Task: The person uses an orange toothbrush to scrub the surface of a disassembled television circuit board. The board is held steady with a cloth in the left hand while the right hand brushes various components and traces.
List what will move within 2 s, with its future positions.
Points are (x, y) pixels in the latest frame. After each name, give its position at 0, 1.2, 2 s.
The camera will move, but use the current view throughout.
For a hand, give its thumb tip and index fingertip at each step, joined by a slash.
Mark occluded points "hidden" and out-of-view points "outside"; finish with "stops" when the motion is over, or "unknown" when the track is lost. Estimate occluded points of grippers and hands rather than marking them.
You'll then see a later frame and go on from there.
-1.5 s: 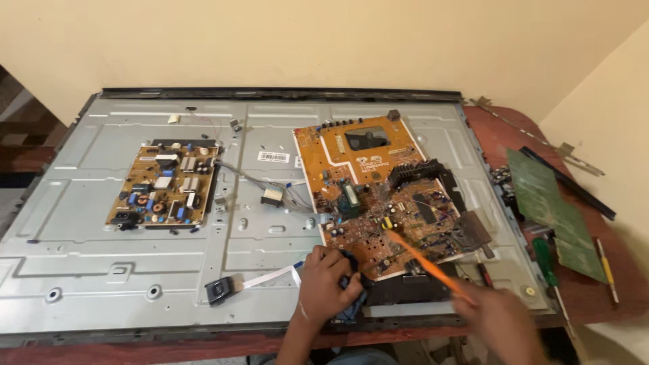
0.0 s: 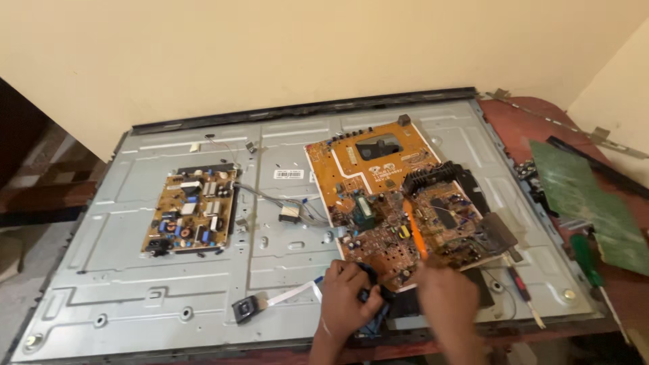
orange toothbrush: (417, 233) (458, 237) (428, 268)
right hand: (419, 264)/(434, 287) (467, 265)/(476, 277) (452, 306)/(453, 285)

